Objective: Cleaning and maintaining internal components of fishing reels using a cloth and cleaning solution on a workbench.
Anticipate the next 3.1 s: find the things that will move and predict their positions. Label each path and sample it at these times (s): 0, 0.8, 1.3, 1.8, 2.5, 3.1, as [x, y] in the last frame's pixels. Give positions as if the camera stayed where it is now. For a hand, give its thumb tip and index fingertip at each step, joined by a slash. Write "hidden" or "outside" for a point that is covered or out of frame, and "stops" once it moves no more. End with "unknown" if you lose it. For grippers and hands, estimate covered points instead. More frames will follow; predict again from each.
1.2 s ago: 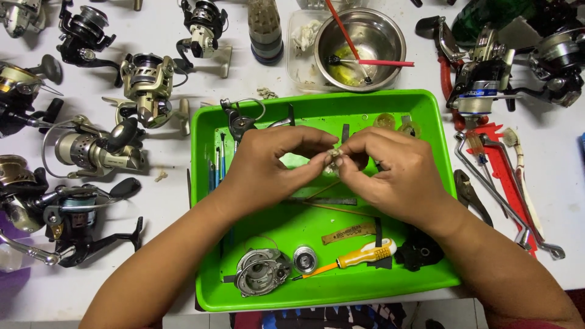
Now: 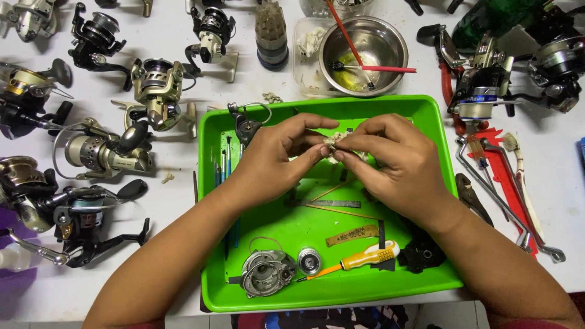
crumpled white cloth: [335, 146] [339, 162] [334, 219] [337, 233] stops
black spinning reel body without spool: [249, 128] [249, 128] [249, 128] [251, 131] [267, 141] [316, 145]
left hand: [326, 149]/[335, 127] [330, 160]/[343, 115] [323, 209]/[342, 165] [255, 145]/[229, 127] [277, 172]/[255, 107] [328, 167]/[321, 116]
right hand: [337, 151]/[338, 140] [337, 166]/[335, 145] [370, 147]/[361, 142] [354, 143]/[354, 130] [356, 145]/[354, 123] [350, 160]/[353, 136]

